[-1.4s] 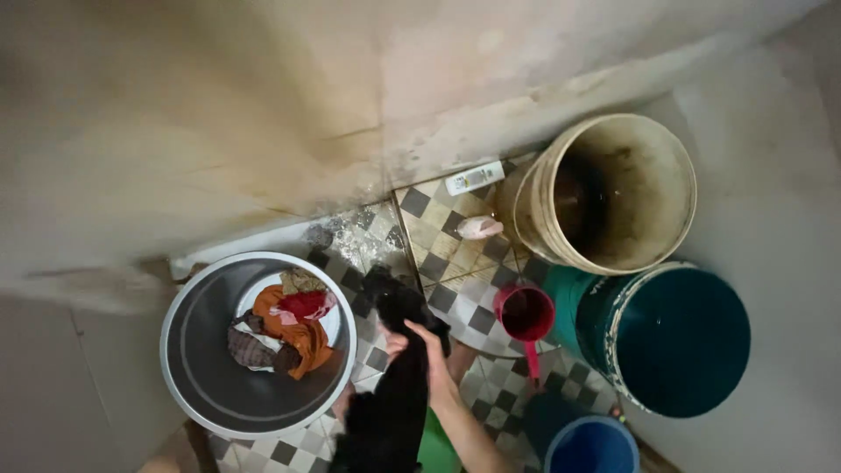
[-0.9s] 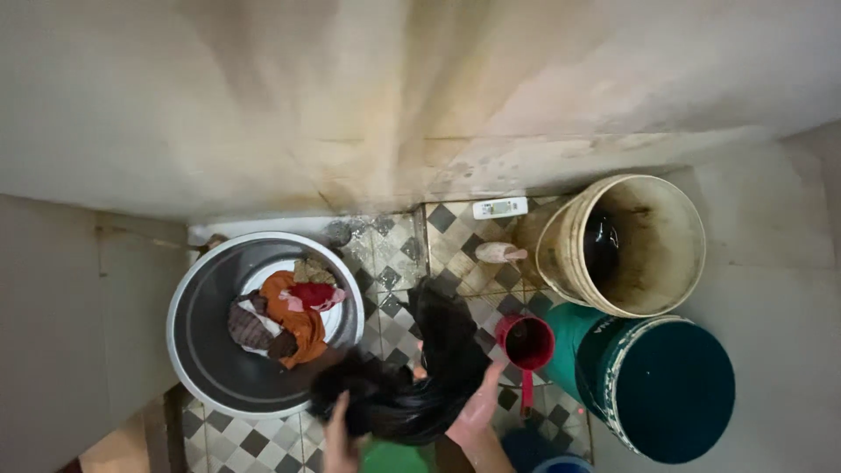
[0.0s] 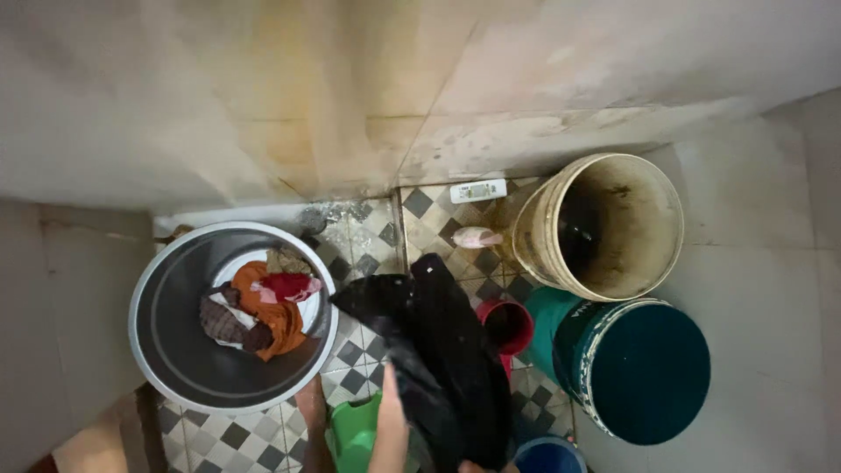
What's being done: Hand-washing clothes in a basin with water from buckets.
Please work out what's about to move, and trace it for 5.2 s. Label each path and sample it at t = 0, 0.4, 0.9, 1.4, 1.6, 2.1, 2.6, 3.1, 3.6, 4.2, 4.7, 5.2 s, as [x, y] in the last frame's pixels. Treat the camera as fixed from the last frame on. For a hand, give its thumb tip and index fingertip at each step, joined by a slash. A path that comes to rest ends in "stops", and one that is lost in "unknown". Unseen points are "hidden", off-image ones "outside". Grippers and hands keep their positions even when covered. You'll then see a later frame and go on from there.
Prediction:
wet black garment: [440, 357] [429, 368] [445, 383] [417, 362] [420, 357] [421, 370] [435, 382] [438, 395] [425, 347] [432, 281] [381, 220] [392, 208]
left hand: [388, 364]/[411, 367] [423, 382]/[443, 371] [421, 419]/[446, 399] [438, 386]/[439, 384] [436, 373]/[433, 370] [407, 371]/[384, 365] [397, 397]/[397, 394] [436, 450]/[430, 364] [423, 406]/[397, 309] [440, 338]/[401, 251] [390, 232]/[365, 208] [408, 239]/[377, 203]

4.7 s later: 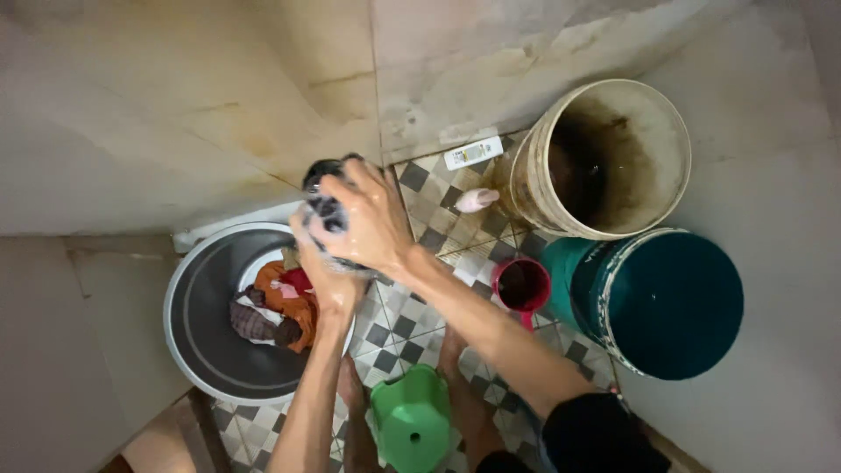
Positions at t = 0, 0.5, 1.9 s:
red plastic water dipper: [522, 285] [522, 285] [627, 289]
left hand: [348, 223]/[319, 205] [369, 227]/[325, 197] unknown
right hand: [316, 223]/[328, 198] [326, 207]/[335, 182] [620, 359]/[626, 348]

